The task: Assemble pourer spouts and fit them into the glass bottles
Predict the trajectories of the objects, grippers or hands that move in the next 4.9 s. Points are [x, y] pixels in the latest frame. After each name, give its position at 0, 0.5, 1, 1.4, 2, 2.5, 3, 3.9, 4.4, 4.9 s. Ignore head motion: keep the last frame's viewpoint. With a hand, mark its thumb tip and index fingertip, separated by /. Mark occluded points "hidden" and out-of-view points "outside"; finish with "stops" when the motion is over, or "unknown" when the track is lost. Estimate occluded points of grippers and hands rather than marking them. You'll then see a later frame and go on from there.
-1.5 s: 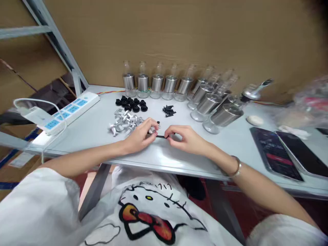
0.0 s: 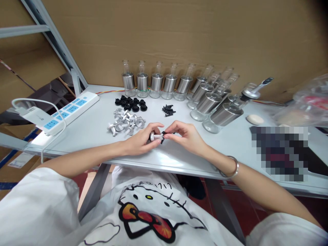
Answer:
silver pourer spout with black stopper: [155, 137] [158, 140] [158, 138] [159, 142] [158, 144] [158, 141] [158, 142] [159, 137] [159, 138] [176, 118]
black spout flip lid: [162, 138] [167, 137] [166, 135] [167, 139] [166, 143] [165, 139] [165, 140] [160, 127] [158, 125] [182, 109]
left hand: [158, 141]/[164, 127] [162, 149]/[169, 130] [163, 148]/[165, 128] [162, 152]/[168, 132] [162, 156]/[168, 136] [164, 151]/[167, 131] [162, 151]/[163, 133] [161, 148]/[160, 138] [159, 145]/[160, 137] [159, 120]/[161, 108]
right hand: [164, 136]/[167, 135] [165, 134]/[171, 135] [167, 135]/[163, 132] [168, 143]/[158, 140] [165, 147]/[159, 144] [163, 144]/[160, 140] [165, 145]/[161, 143] [162, 143]/[159, 135] [161, 145]/[153, 132] [175, 125]/[171, 120]

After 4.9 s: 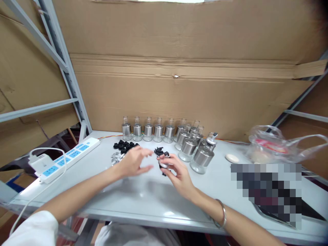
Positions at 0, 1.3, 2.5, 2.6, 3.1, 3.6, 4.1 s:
silver pourer spout with black stopper: [162, 162] [176, 155] [162, 162] [162, 162] [160, 160] [160, 153] [159, 155]
black spout flip lid: [166, 154] [180, 145] [163, 147] [163, 147] [161, 145] [161, 141] [160, 143]
glass bottle with steel sleeve: [126, 130] [150, 171] [156, 188] [156, 187] stops
left hand: [151, 164]/[151, 154] [155, 180]/[151, 160] [158, 209]/[166, 187] [158, 210]/[165, 188] [159, 214]/[162, 191] [159, 206]/[159, 190] [158, 210]/[159, 195]
right hand: [163, 168]/[159, 164] [172, 161]/[170, 154] [156, 178]/[158, 159] [156, 178]/[158, 159] [156, 176]/[157, 159] [159, 160]/[158, 154] [158, 159]/[157, 155]

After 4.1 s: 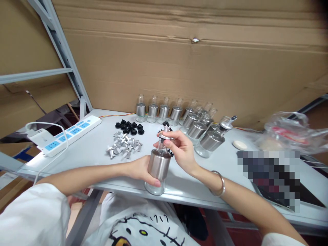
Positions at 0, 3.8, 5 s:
silver pourer spout with black stopper: [164, 137] [128, 95] [128, 95]
black spout flip lid: [166, 124] [128, 88] [128, 88]
glass bottle with steel sleeve: [159, 165] [129, 110] [129, 110]
left hand: [162, 189]/[162, 174] [149, 161]/[157, 165] [158, 174]/[160, 170]

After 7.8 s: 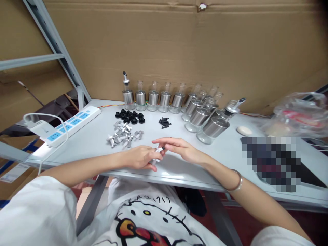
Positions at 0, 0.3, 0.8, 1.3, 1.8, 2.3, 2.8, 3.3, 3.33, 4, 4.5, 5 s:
silver pourer spout body: [157, 152] [158, 155] [160, 156] [158, 152] [157, 149] [159, 147] [165, 132] [162, 138] [162, 138] [171, 136] [165, 139] [163, 141]
small black spout tip: [163, 148] [164, 151] [166, 152] [164, 148] [162, 144] [165, 145] hidden hidden hidden [181, 134] [174, 137] hidden
black ribbed stopper: hidden hidden hidden hidden hidden hidden [125, 114] [127, 114] [127, 114] [155, 139] stops
left hand: [156, 171]/[159, 161] [156, 173]/[159, 164] [157, 173]/[160, 163] [157, 170]/[161, 160] [156, 165]/[159, 156] [158, 166]/[162, 155] [128, 110]/[129, 110] [128, 113]/[128, 114] [128, 112]/[128, 113] [149, 139]/[147, 142] stops
right hand: [164, 146]/[153, 146] [164, 151]/[154, 151] [166, 152]/[159, 152] [165, 147]/[158, 147] [164, 145]/[160, 146] [162, 147]/[159, 148] [171, 131]/[170, 132] [168, 135]/[167, 137] [169, 134]/[168, 136] [176, 135]/[177, 134] [170, 139]/[172, 137] [165, 143]/[162, 143]

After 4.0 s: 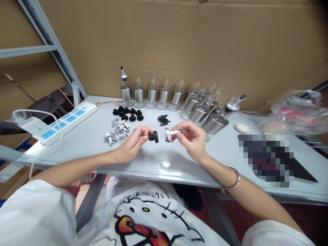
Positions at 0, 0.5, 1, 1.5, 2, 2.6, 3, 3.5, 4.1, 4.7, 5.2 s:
silver pourer spout body: [171, 134] [164, 137] [162, 139] [160, 141] [159, 144] [160, 139] [159, 134] [160, 135] [161, 139] stops
small black spout tip: [181, 131] [174, 134] hidden hidden hidden hidden hidden hidden hidden hidden hidden
black ribbed stopper: [154, 137] [155, 140] [154, 138] [153, 141] [153, 144] [155, 139] [154, 134] [155, 134] [154, 139] [159, 141] [160, 140]
left hand: [148, 137]/[146, 140] [149, 139]/[147, 142] [148, 138]/[146, 141] [147, 141]/[145, 143] [146, 145]/[146, 147] [149, 139]/[147, 142] [149, 134]/[147, 134] [152, 138]/[151, 132] [155, 142]/[146, 139] [155, 140]/[154, 140] [158, 142]/[155, 140]
right hand: [176, 132]/[177, 132] [170, 137]/[172, 135] [164, 140]/[161, 140] [163, 143]/[160, 143] [161, 147]/[158, 146] [160, 139]/[157, 137] [163, 138]/[158, 134] [164, 138]/[159, 135] [163, 142]/[159, 140] [159, 148]/[154, 143] [160, 145]/[154, 136]

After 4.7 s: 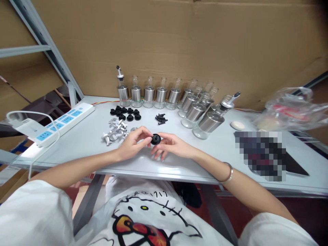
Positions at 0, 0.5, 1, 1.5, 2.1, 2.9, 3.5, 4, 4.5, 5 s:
silver pourer spout body: [158, 139] [158, 137] [156, 137] [155, 142] [153, 144] [155, 145] hidden hidden [154, 150] [153, 139]
black ribbed stopper: [155, 139] [156, 139] [155, 139] [155, 146] [153, 148] [155, 148] [154, 150] [154, 150] [154, 154] [154, 143]
left hand: [151, 139]/[151, 138] [155, 141]/[152, 139] [155, 143]/[160, 133] [157, 150]/[162, 137] [153, 153]/[161, 143] [152, 154]/[159, 146] [151, 156]/[156, 150] [151, 157]/[156, 151] [154, 159]/[155, 151] [154, 147]/[154, 135]
right hand: [155, 146]/[151, 142] [156, 143]/[151, 135] [156, 144]/[152, 140] [159, 150]/[149, 145] [155, 152]/[148, 147] [158, 154]/[150, 148] [159, 157]/[149, 153] [158, 157]/[149, 153] [158, 159]/[149, 153] [157, 145]/[149, 140]

